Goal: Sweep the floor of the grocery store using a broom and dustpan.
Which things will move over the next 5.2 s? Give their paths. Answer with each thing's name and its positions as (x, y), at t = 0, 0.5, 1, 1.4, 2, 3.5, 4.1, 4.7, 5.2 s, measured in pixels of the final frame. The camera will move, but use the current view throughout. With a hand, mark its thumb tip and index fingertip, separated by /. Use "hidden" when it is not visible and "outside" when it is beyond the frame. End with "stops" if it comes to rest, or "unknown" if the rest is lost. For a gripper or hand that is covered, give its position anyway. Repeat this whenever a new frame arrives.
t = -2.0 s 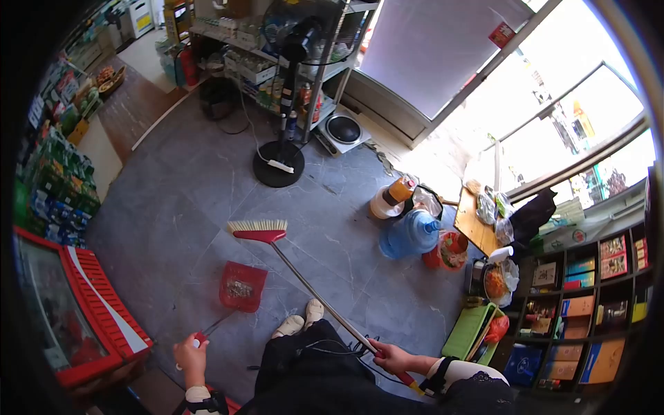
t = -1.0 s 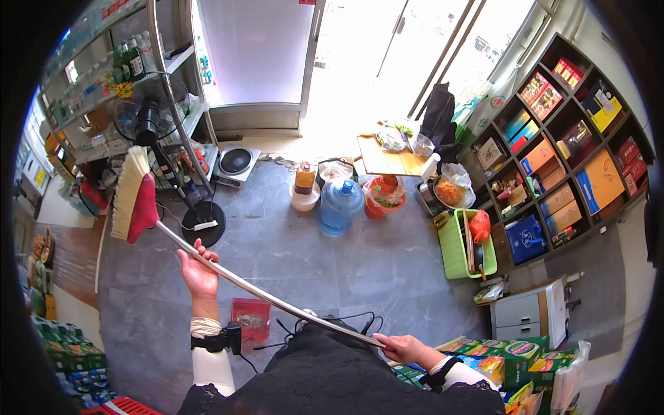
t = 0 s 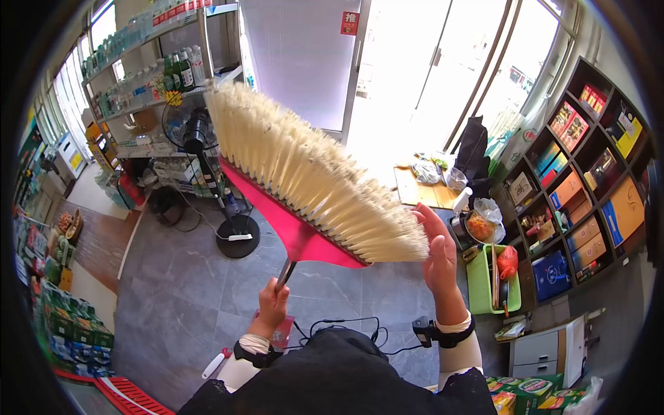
red broom with cream bristles and metal handle: (303, 237) (307, 254) (308, 257) (305, 257) (300, 257) (330, 276) (353, 281) stops
left hand: (287, 284)/(282, 290) (289, 302)/(283, 306) (288, 310)/(280, 315) (288, 311)/(281, 317) (283, 310)/(275, 316) (293, 327)/(283, 329) (305, 328)/(294, 329) stops
right hand: (440, 233)/(427, 203) (399, 235)/(396, 223) (413, 231)/(412, 224) (440, 229)/(437, 228) (427, 215)/(421, 216) (368, 185)/(371, 183) (369, 174)/(371, 171) (362, 160)/(362, 139) (450, 108)/(440, 111)

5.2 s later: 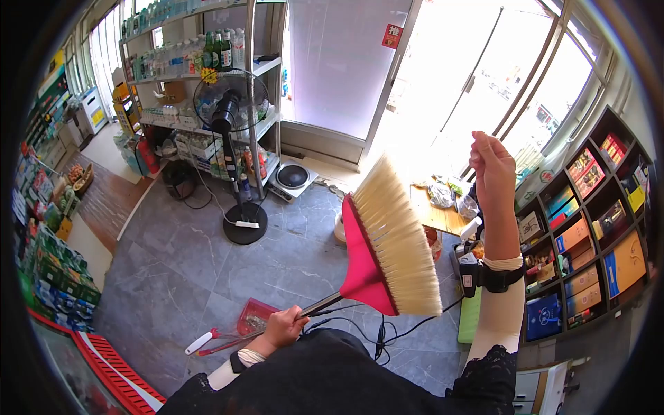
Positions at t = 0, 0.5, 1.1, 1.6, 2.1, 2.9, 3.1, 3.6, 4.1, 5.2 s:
red broom with cream bristles and metal handle: (361, 278) (363, 287) (348, 292) (317, 265) (308, 271) (307, 278) (297, 272) (295, 271) (338, 288) (411, 258)
left hand: (309, 317)/(298, 316) (309, 321)/(298, 319) (301, 326)/(291, 325) (273, 314)/(278, 327) (264, 317)/(271, 336) (261, 323)/(271, 342) (259, 322)/(270, 342) (257, 323)/(270, 344) (297, 326)/(299, 348) (399, 287)/(403, 304)
right hand: (482, 130)/(472, 132) (438, 166)/(435, 172) (413, 208)/(410, 210) (440, 186)/(433, 186) (410, 205)/(408, 203) (391, 227)/(391, 225) (418, 202)/(415, 209) (458, 226)/(449, 225) (458, 267)/(456, 268) (506, 264)/(503, 262)

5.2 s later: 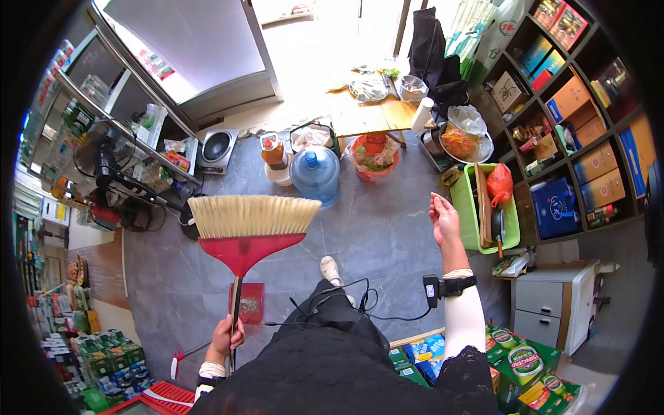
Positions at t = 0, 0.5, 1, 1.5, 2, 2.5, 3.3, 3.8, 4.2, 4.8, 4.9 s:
red broom with cream bristles and metal handle: (242, 259) (251, 231) (293, 219) (293, 241) (293, 251) (292, 236) (300, 273) (307, 260) (312, 249) (316, 239) (317, 238)
left hand: (227, 311)/(241, 329) (239, 265)/(250, 279) (296, 232)/(305, 240) (300, 251)/(308, 257) (306, 265)/(311, 272) (301, 248)/(310, 254) (311, 299)/(312, 298) (318, 283)/(318, 281) (319, 266)/(320, 266) (324, 253)/(325, 253) (325, 252)/(326, 253)
right hand: (436, 195)/(433, 192) (396, 151)/(398, 151) (379, 149)/(381, 149) (375, 151)/(378, 153) (376, 147)/(376, 143) (378, 156)/(379, 145) (380, 140)/(380, 130) (374, 143)/(372, 135) (381, 159)/(382, 150) (374, 141)/(375, 128) (375, 137)/(378, 124)

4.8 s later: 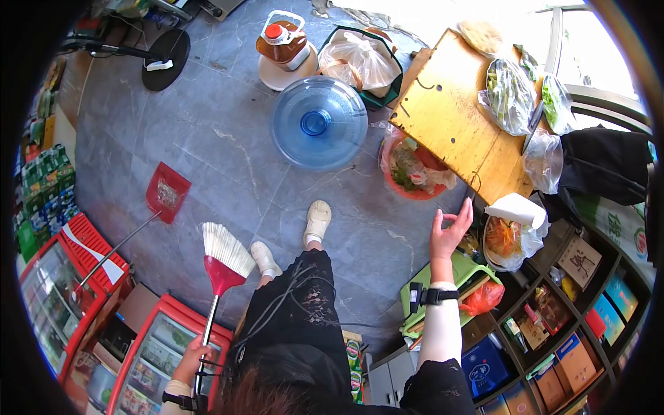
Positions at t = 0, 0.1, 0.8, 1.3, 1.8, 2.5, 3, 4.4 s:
red broom with cream bristles and metal handle: (218, 288) (219, 290) (216, 321) (192, 360) outside (354, 380) (263, 365) (79, 213)
red long-handled dustpan: (166, 194) (166, 194) (166, 194) (166, 194) (166, 194) (166, 194) (166, 194) (49, 245)
left hand: (210, 346)/(214, 337) (211, 347)/(214, 338) (194, 369)/(199, 360) (181, 374)/(180, 372) outside outside (132, 384)/(128, 377) (55, 288)/(53, 283)
right hand: (440, 210)/(468, 197) (446, 221)/(478, 210) (318, 349)/(339, 326) outside/(201, 412) outside (360, 379)/(353, 376) (261, 366)/(262, 368) (84, 242)/(87, 230)

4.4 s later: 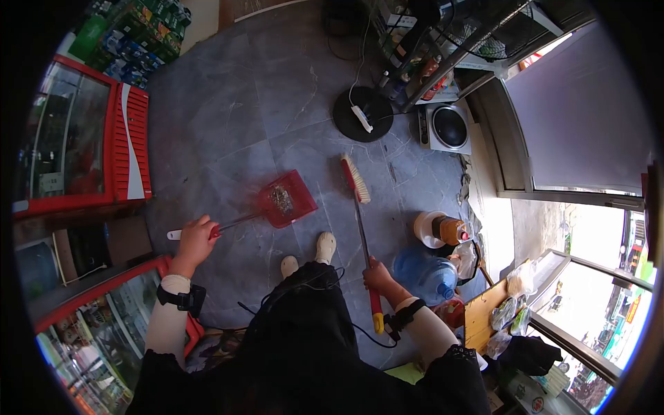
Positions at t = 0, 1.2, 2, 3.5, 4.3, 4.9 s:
red broom with cream bristles and metal handle: (363, 237) (232, 132) (236, 21) outside outside outside
red long-handled dustpan: (283, 201) (147, 164) (166, 43) outside outside outside
left hand: (214, 234)/(216, 225) (132, 203)/(128, 201) (138, 74)/(135, 72) outside outside outside
right hand: (363, 269)/(365, 260) (245, 164)/(259, 153) (243, 28)/(244, 27) outside outside outside

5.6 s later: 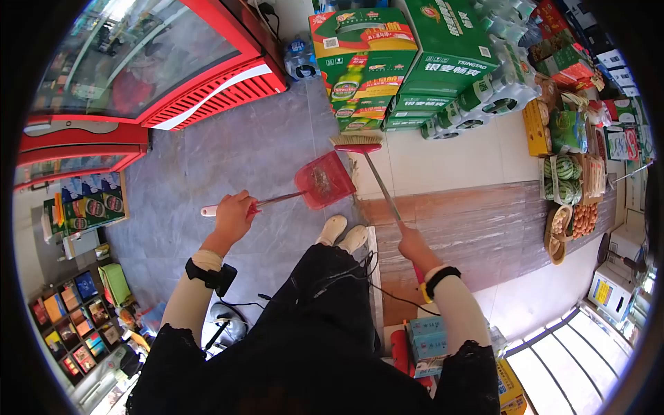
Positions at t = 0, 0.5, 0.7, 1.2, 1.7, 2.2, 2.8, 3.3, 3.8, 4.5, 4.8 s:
red broom with cream bristles and metal handle: (388, 199) (425, 234) (394, 236) (398, 245) (345, 241) (340, 240) (392, 228) (357, 251) (380, 246) (198, 164) (192, 127)
red long-handled dustpan: (322, 182) (319, 180) (328, 179) (327, 180) (297, 185) (292, 187) (282, 190) (276, 188) (264, 196) (181, 167) (165, 122)
left hand: (253, 210)/(254, 204) (256, 211)/(261, 204) (269, 205)/(273, 199) (253, 209)/(257, 203) (232, 212)/(236, 207) (226, 210)/(230, 206) (221, 222)/(222, 216) (214, 220)/(216, 216) (202, 230)/(200, 229) (154, 207)/(149, 206) (151, 160)/(143, 157)
right hand: (404, 237)/(400, 217) (422, 275)/(427, 257) (389, 276)/(395, 255) (398, 286)/(407, 265) (355, 292)/(361, 271) (339, 276)/(345, 255) (385, 260)/(389, 246) (362, 298)/(369, 277) (378, 255)/(379, 259) (192, 145)/(189, 154) (164, 137)/(163, 149)

